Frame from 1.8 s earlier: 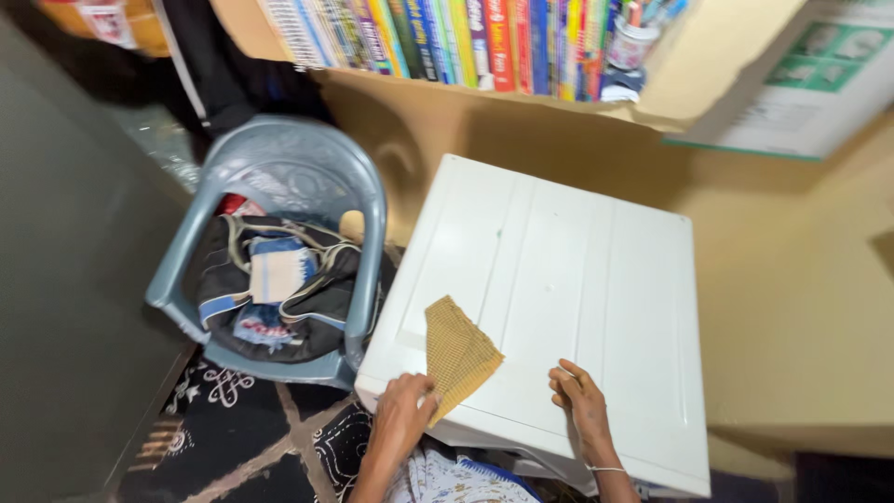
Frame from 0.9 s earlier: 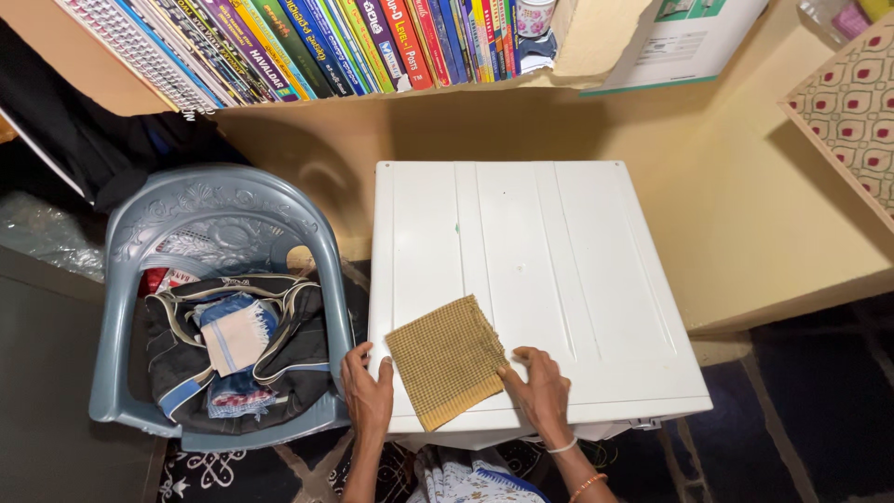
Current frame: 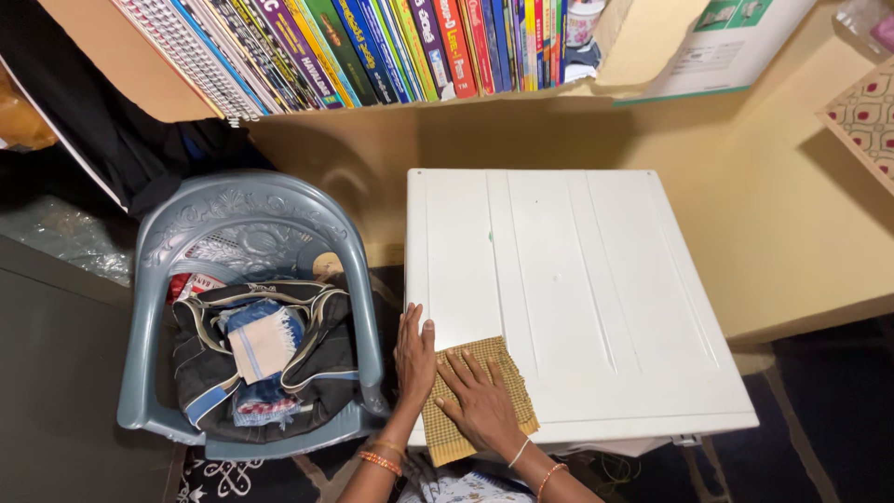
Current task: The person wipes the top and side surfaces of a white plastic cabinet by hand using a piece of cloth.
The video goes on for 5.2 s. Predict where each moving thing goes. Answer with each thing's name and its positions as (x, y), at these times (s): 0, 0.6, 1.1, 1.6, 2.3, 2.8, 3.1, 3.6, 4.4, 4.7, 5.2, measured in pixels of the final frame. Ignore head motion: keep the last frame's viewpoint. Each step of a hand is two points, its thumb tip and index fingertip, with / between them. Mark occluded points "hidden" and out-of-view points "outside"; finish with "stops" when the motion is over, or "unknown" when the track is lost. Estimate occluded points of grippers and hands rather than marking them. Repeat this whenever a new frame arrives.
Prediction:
mustard-yellow checked cloth: (475, 398) (454, 330) (473, 397) (468, 341) (471, 332) (453, 216) (445, 168) (487, 343) (479, 346) (465, 291) (420, 226)
left hand: (429, 323)/(418, 307) (418, 317)/(408, 302) (422, 326)/(420, 312) (438, 323)/(426, 306) (434, 321)/(423, 303) (444, 326)/(437, 315) (444, 324)/(438, 315) (434, 317)/(413, 302) (429, 315)/(408, 299) (433, 314)/(414, 298) (432, 324)/(426, 312)
right hand: (435, 401)/(439, 360) (426, 306)/(435, 274) (436, 422)/(439, 368) (440, 347)/(437, 317) (442, 358)/(433, 320) (433, 227)/(425, 200) (447, 161)/(449, 166) (495, 355)/(485, 359) (472, 366)/(446, 345) (462, 307)/(441, 297) (411, 235)/(401, 217)

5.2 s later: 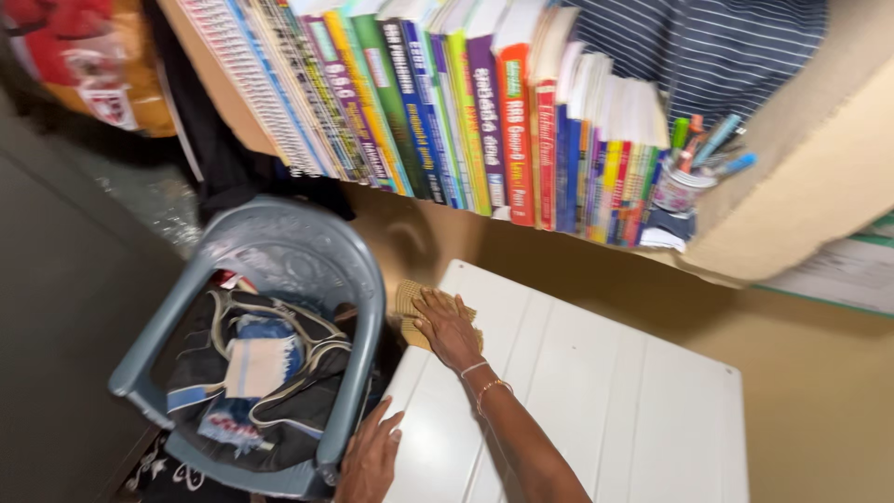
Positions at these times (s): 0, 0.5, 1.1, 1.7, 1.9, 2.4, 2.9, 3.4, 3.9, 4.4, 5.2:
mustard-yellow checked cloth: (434, 316) (650, 340) (578, 358) outside outside (460, 478) outside outside outside outside (551, 348)
left hand: (396, 432)/(398, 414) (390, 432)/(397, 412) (397, 435)/(401, 416) outside outside outside/(446, 467) outside/(415, 498) outside/(438, 502) outside outside/(490, 488) outside/(505, 495)
right hand: (421, 322)/(420, 299) (647, 339)/(680, 323) (570, 367)/(578, 342) outside/(498, 492) outside (444, 502)/(452, 464) outside outside outside outside (543, 372)/(541, 344)

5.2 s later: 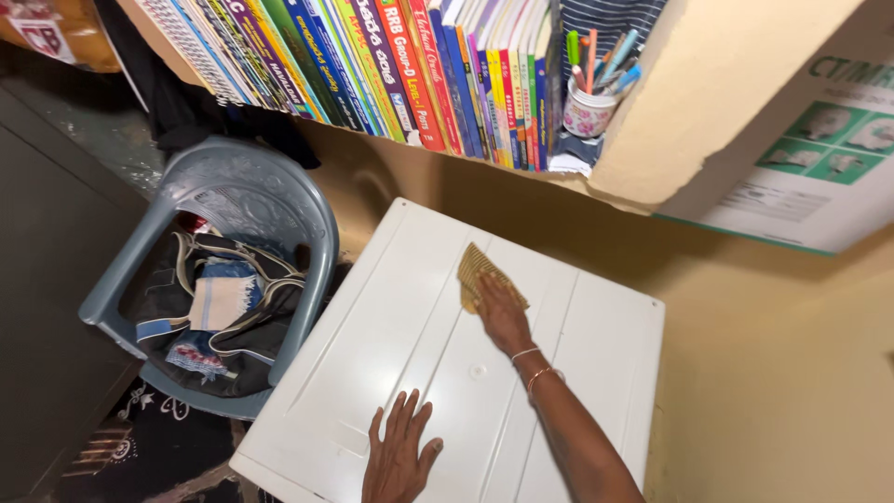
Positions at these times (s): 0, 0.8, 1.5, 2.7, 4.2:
mustard-yellow checked cloth: (486, 281) (513, 342) (532, 459) (627, 289) (600, 396)
left hand: (436, 436)/(423, 407) (435, 432)/(425, 403) (508, 472)/(495, 432) (511, 469)/(500, 448) (526, 456)/(531, 432)
right hand: (476, 303)/(478, 277) (509, 368)/(515, 337) (530, 492)/(531, 452) (616, 303)/(631, 285) (600, 421)/(607, 391)

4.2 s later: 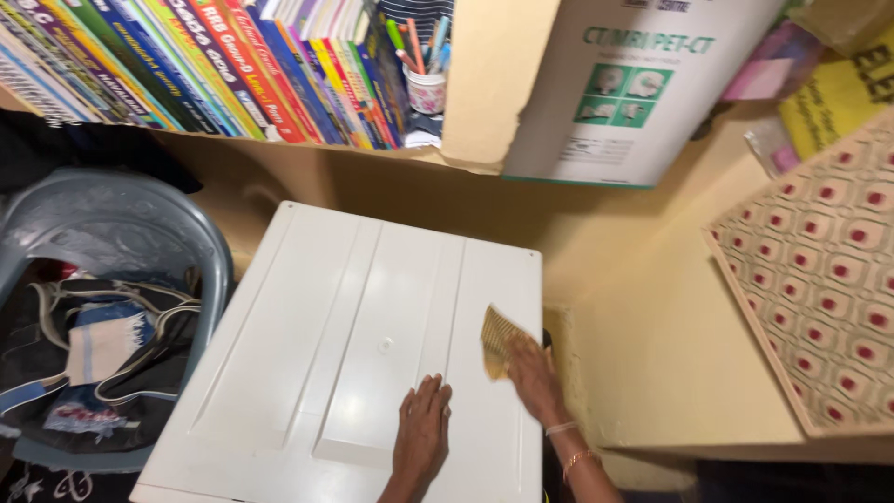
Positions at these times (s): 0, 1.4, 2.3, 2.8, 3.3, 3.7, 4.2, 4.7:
mustard-yellow checked cloth: (504, 344) (491, 317) (568, 498) (446, 465) outside outside (274, 492) (430, 489)
left hand: (443, 410)/(444, 387) (443, 400)/(442, 379) (311, 445)/(322, 429) (235, 448)/(245, 429) (232, 452)/(249, 434) (229, 453)/(245, 435) (215, 448)/(240, 429) (228, 447)/(244, 429)
right hand: (508, 365)/(509, 338) (488, 336)/(491, 313) outside/(569, 495) (420, 480)/(441, 441) outside/(260, 497) outside outside/(255, 502) (420, 499)/(427, 465)

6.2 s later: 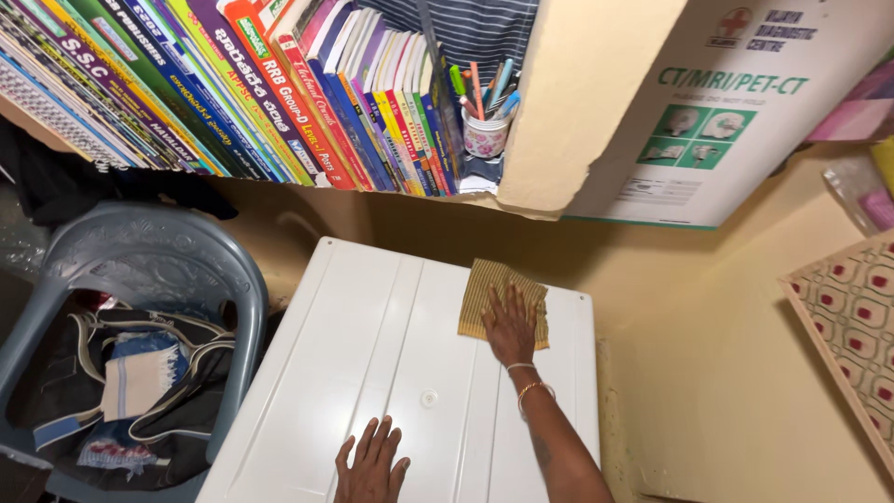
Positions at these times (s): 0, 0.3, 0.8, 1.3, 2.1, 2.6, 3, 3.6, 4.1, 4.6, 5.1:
mustard-yellow checked cloth: (503, 303) (537, 302) (565, 364) outside (471, 466) outside (468, 463) (465, 295) (411, 362) outside (372, 380)
left hand: (402, 459)/(393, 435) (400, 461)/(391, 437) (402, 463)/(394, 432) (402, 461)/(394, 434) (401, 463)/(394, 437) (374, 445)/(373, 417) (371, 429)/(366, 404) (380, 437)/(377, 415) (378, 434)/(363, 404) (312, 414)/(300, 384) (272, 414)/(264, 382)
right hand: (483, 311)/(493, 284) (521, 297)/(532, 274) (557, 376)/(567, 348) outside (440, 474)/(456, 432) outside (437, 465)/(456, 428) (443, 298)/(460, 274) (387, 374)/(402, 338) outside (347, 388)/(355, 352)

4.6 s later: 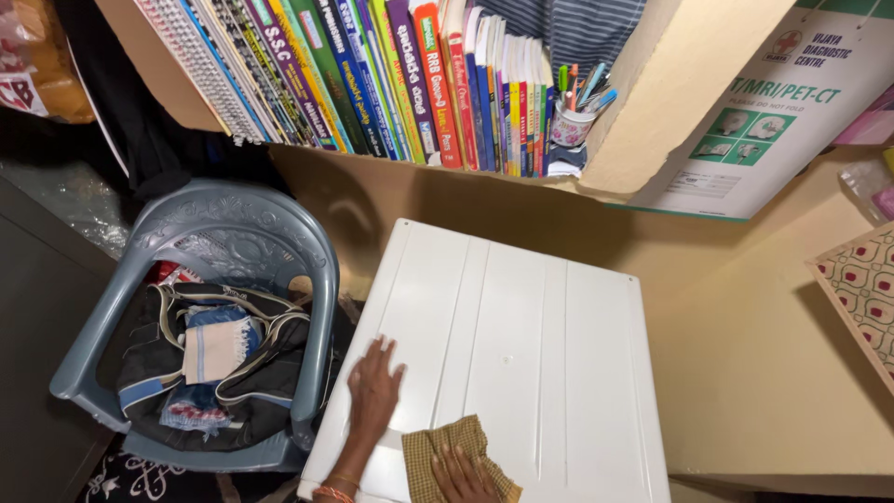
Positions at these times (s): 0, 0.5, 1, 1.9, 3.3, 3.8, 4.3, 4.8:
mustard-yellow checked cloth: (454, 465) (449, 342) (457, 257) (411, 279) (385, 428) (382, 445) (422, 472) outside
left hand: (403, 368)/(390, 341) (367, 367)/(357, 339) (368, 364)/(358, 340) (372, 360)/(357, 332) (369, 413)/(376, 382) (361, 429)/(366, 395) (411, 466)/(403, 429) (535, 501)/(516, 461)
right hand: (425, 494)/(430, 450) (426, 349)/(431, 317) (436, 251)/(460, 235) (390, 286)/(394, 259) (369, 435)/(382, 393) (357, 457)/(371, 411) (414, 494)/(416, 443) outside/(530, 477)

